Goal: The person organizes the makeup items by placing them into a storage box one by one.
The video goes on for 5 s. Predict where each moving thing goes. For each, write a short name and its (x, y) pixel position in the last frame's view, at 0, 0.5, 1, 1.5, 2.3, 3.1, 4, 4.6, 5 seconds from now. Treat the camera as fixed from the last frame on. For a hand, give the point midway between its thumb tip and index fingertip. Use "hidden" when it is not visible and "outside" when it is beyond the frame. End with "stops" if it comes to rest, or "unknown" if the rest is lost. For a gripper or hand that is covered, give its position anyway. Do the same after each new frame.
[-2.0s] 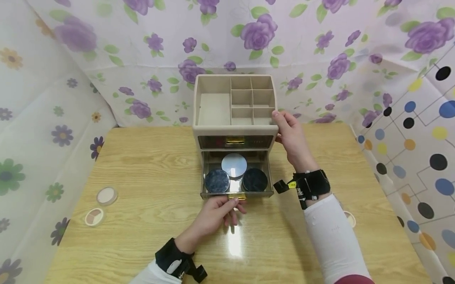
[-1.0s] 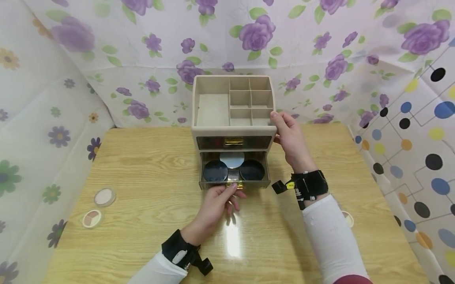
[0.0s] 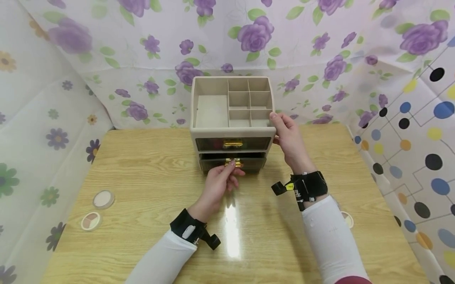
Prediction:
left hand: (235, 167) (235, 161) (235, 160) (236, 160) (221, 174) (200, 177) (225, 172) stops

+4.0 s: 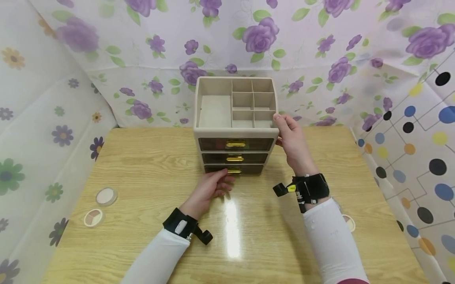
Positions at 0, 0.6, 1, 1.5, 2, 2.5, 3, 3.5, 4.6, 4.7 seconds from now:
smoky clear drawer with gold handle: (234, 170) (234, 170) (234, 170) (234, 173) (235, 178) (235, 181) (236, 184) stops
left hand: (227, 172) (229, 172) (229, 173) (230, 180) (229, 189) (229, 198) (229, 202) (231, 204) (229, 212) (232, 214)

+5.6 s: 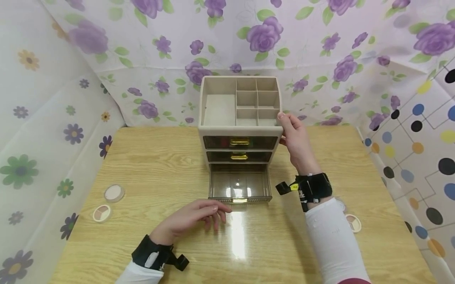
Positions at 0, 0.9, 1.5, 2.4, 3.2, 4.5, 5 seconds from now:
round clear pale powder compact: (114, 193) (114, 193) (114, 193) (118, 190) (118, 191) (176, 180) (215, 186)
left hand: (222, 207) (146, 174) (127, 181) (125, 187) (123, 188) (182, 177) (220, 183)

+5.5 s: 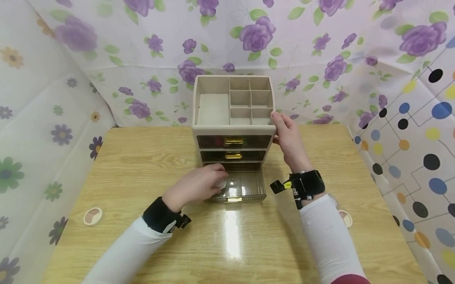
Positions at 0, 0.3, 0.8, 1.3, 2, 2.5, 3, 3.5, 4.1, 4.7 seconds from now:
left hand: (221, 185) (219, 186) (219, 191) (222, 189) (222, 188) (224, 183) (206, 177) (171, 176) (110, 194) (102, 205)

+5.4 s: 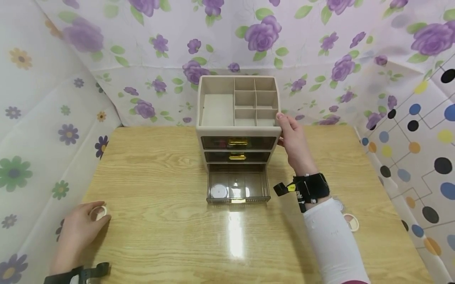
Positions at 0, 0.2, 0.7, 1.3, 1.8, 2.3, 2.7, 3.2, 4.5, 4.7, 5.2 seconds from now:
round cream concealer palette: (99, 213) (100, 213) (105, 211) (128, 199) (152, 187) (196, 182) (221, 180) (228, 184) (237, 192) stops
left hand: (107, 206) (107, 206) (112, 205) (133, 194) (158, 184) (200, 182) (223, 181) (232, 183) (239, 186) (239, 183) (194, 129)

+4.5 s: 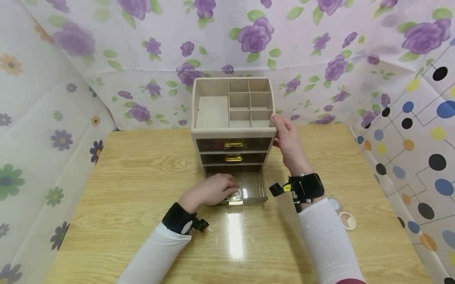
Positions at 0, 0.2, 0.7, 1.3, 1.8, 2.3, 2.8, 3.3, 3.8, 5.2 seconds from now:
left hand: (236, 188) (236, 184) (189, 131) (193, 126) (195, 124) stops
right hand: (267, 119) (266, 118) (266, 119) (267, 120) (267, 118) (282, 133) (324, 170) (336, 198) (334, 212) (330, 215)

